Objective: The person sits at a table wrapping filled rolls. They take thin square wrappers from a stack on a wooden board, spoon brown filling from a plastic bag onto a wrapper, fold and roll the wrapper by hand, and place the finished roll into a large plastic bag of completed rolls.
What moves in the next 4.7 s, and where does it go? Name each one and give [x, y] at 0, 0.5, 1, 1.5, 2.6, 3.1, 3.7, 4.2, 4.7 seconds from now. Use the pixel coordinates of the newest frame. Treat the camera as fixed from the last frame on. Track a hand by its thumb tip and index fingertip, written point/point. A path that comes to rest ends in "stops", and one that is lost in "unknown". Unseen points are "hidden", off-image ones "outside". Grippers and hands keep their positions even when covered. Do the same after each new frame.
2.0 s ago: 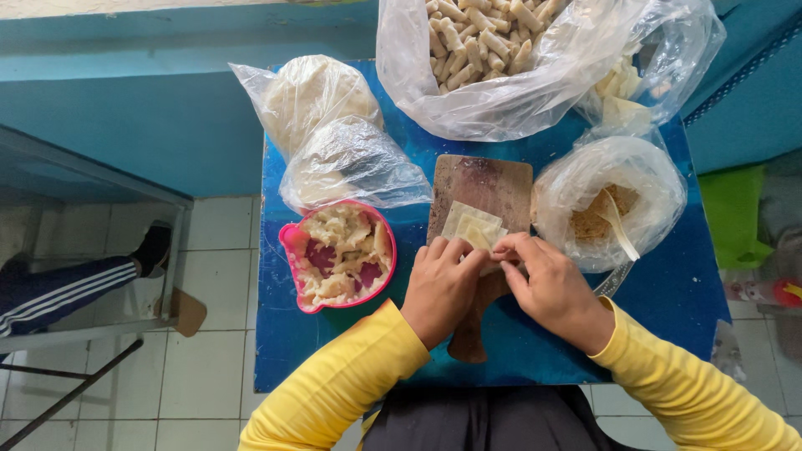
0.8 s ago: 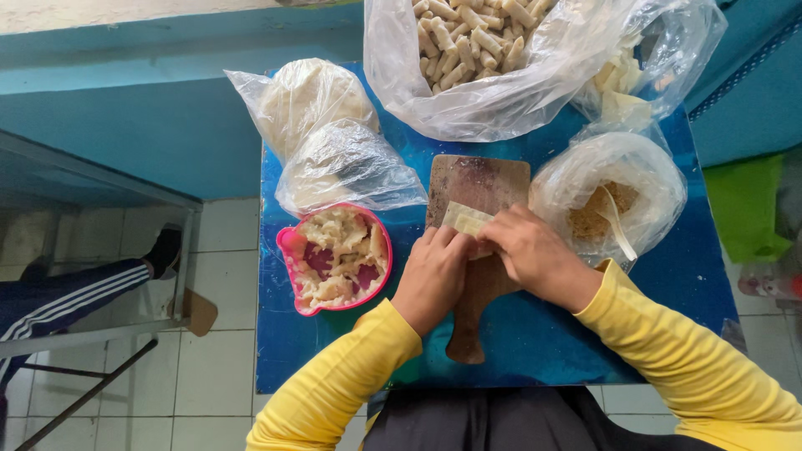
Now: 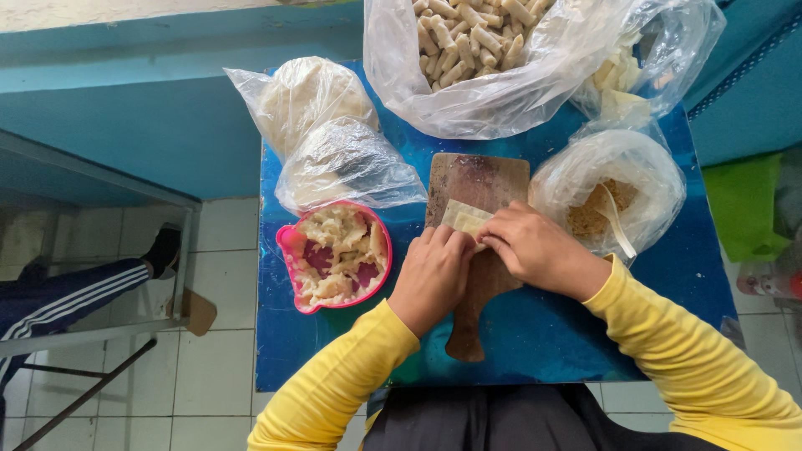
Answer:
right hand: [490, 246]/[483, 241] [485, 260]/[485, 243] [480, 256]/[487, 240] [487, 256]/[485, 240] [497, 247]/[497, 237] [516, 248]/[499, 236] [496, 255]/[489, 234] [490, 245]/[483, 240] [486, 244]/[483, 239]

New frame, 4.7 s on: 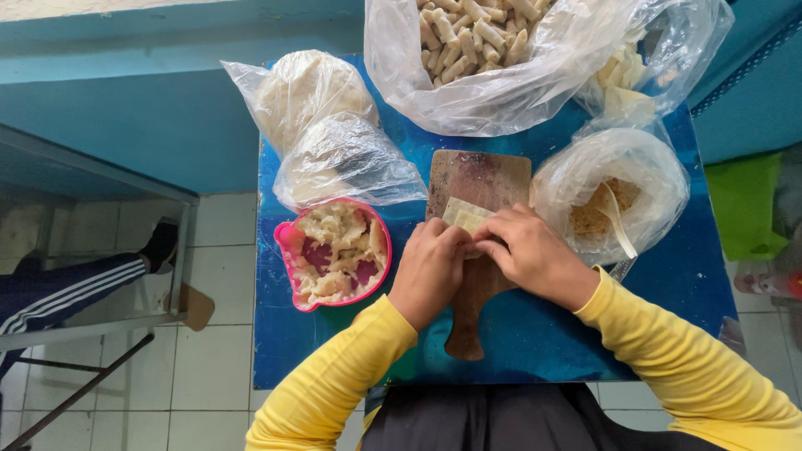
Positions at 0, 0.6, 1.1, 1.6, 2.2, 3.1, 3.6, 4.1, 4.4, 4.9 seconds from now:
cream plastic spoon: [614, 217] [614, 217] [614, 217] [614, 217] [614, 217] [614, 217] [637, 208] [644, 184] [642, 193] [650, 209]
thin square pastry wrapper: [469, 228] [470, 226] [470, 223] [466, 220] [461, 226] [543, 232] hidden hidden hidden hidden
thin square pastry wrapper: hidden hidden hidden hidden hidden [524, 252] [524, 252] [495, 235] [496, 243] [531, 271]
left hand: [465, 246]/[465, 244] [460, 249]/[464, 243] [464, 245]/[465, 240] [457, 243]/[462, 233] [463, 244]/[452, 224] [523, 234]/[535, 228] [588, 32]/outside [474, 242]/[453, 236] [470, 244]/[460, 237] [513, 262]/[498, 238]
right hand: [484, 245]/[481, 239] [483, 246]/[479, 239] [485, 236]/[478, 231] [484, 233]/[476, 227] [483, 234]/[468, 222] [635, 278]/[644, 242] [651, 259]/[650, 240] [651, 192]/[658, 186] [653, 205]/[652, 204] [691, 220]/[681, 212]

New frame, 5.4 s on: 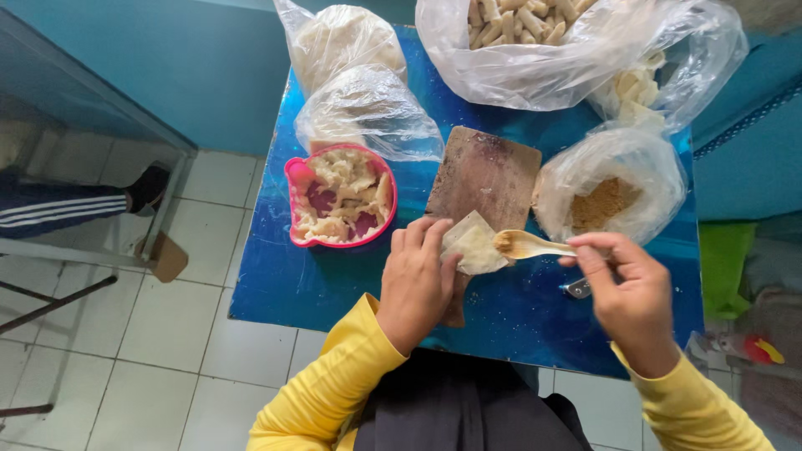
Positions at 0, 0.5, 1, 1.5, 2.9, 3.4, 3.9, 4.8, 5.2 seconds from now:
cream plastic spoon: [541, 247] [501, 254] [499, 253] [624, 211] [608, 223] stops
thin square pastry wrapper: [474, 243] [470, 238] [473, 237] [477, 234] [471, 216] stops
left hand: [456, 257]/[448, 223] [452, 258]/[442, 255] [456, 258]/[455, 238] [461, 259]/[470, 231] [460, 241]/[469, 213] [459, 257]/[468, 239] [471, 246]/[466, 243] [464, 236]/[461, 237] [463, 237]/[461, 237]
right hand: [582, 250]/[574, 242] [538, 278]/[516, 264] [540, 280]/[513, 261] [639, 227]/[640, 216] [489, 247]/[492, 225] [490, 249]/[488, 233] [483, 247]/[483, 239] [480, 263]/[475, 244] [480, 261]/[477, 246]

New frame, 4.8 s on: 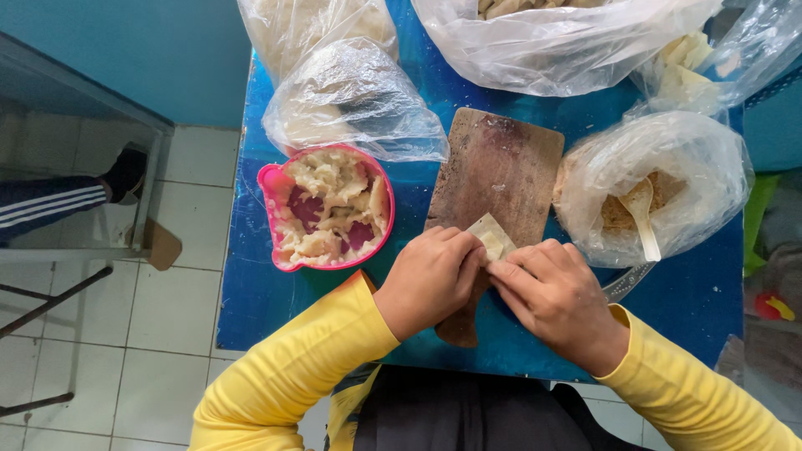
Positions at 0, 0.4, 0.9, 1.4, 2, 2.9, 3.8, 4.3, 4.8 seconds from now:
left hand: [478, 254]/[474, 255] [476, 255]/[473, 254] [478, 256]/[472, 255] [476, 252]/[471, 252] [475, 255]/[469, 252] [474, 257]/[470, 257] [473, 268]/[474, 261] [465, 285]/[470, 271] [454, 268]/[471, 257]
right hand: [498, 288]/[492, 267] [498, 286]/[495, 270] [510, 291]/[495, 277] [511, 289]/[501, 272] [496, 290]/[501, 274] [511, 308]/[498, 296] [502, 274]/[496, 263] [495, 280]/[492, 269] [498, 265]/[491, 255]

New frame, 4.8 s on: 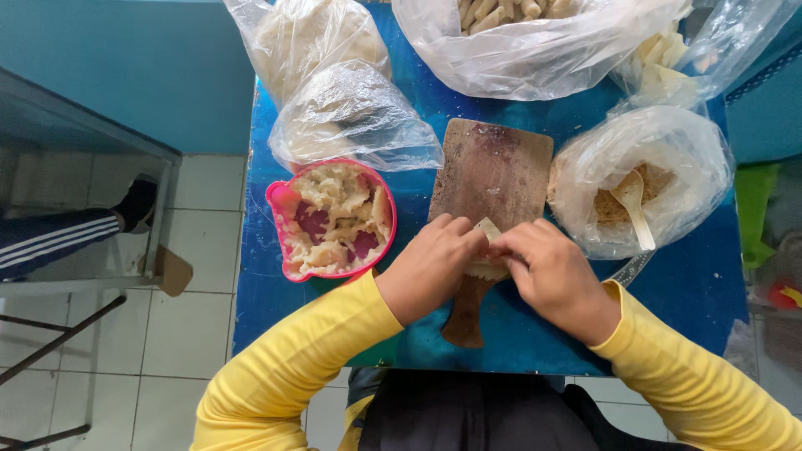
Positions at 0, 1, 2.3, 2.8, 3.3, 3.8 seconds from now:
cream plastic spoon: [635, 209] [635, 209] [635, 209] [635, 209] [655, 207] [660, 183]
thin square pastry wrapper: [486, 239] [488, 234] [489, 231] [538, 269] hidden hidden
thin square pastry wrapper: [485, 269] [485, 269] [485, 269] [485, 269] [485, 269] [511, 261]
left hand: [460, 266]/[476, 253] [467, 258]/[475, 249] [471, 252]/[475, 232] [527, 289]/[550, 271] outside [480, 253]/[471, 246]
right hand: [503, 259]/[496, 250] [498, 257]/[496, 246] [509, 236]/[498, 212] [586, 267]/[594, 244] [660, 246]/[667, 228] [687, 192]/[685, 194]

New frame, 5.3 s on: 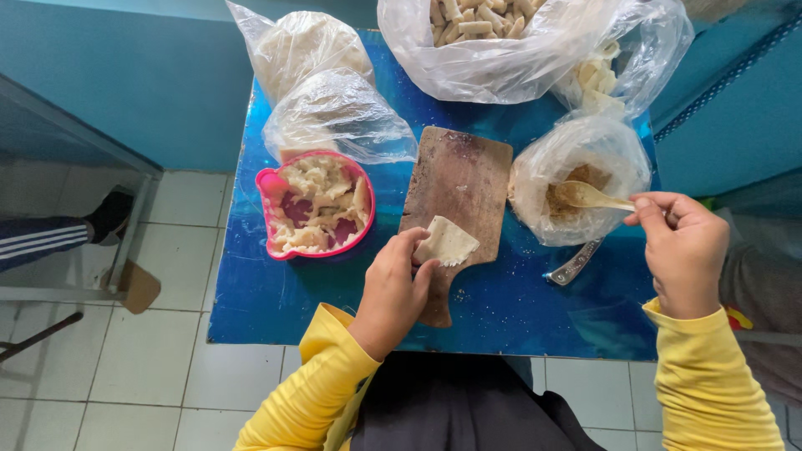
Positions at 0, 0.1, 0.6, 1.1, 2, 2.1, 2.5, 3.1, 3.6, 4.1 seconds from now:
cream plastic spoon: [601, 200] [599, 199] [599, 198] [492, 228] [459, 238] [460, 238] [487, 232] [568, 194] stops
thin square pastry wrapper: [446, 243] [448, 242] [445, 240] [440, 240] [436, 240] [437, 241] [441, 242] [440, 241] [440, 238] [434, 232]
left hand: [435, 264]/[425, 232] [434, 263]/[425, 233] [429, 257]/[421, 231] [425, 254]/[417, 215] [419, 249]/[400, 207] [420, 249]/[401, 208] [426, 250]/[409, 211] [424, 246]/[423, 213] [428, 250]/[430, 209] [429, 254]/[436, 237]
right hand: [637, 198]/[632, 196] [629, 197]/[626, 195] [641, 199]/[635, 197] [528, 223]/[521, 220] [491, 253]/[488, 245] [490, 254]/[487, 246] [527, 234]/[523, 227] [558, 222]/[567, 197] [461, 238]/[463, 233] [458, 236]/[454, 222]

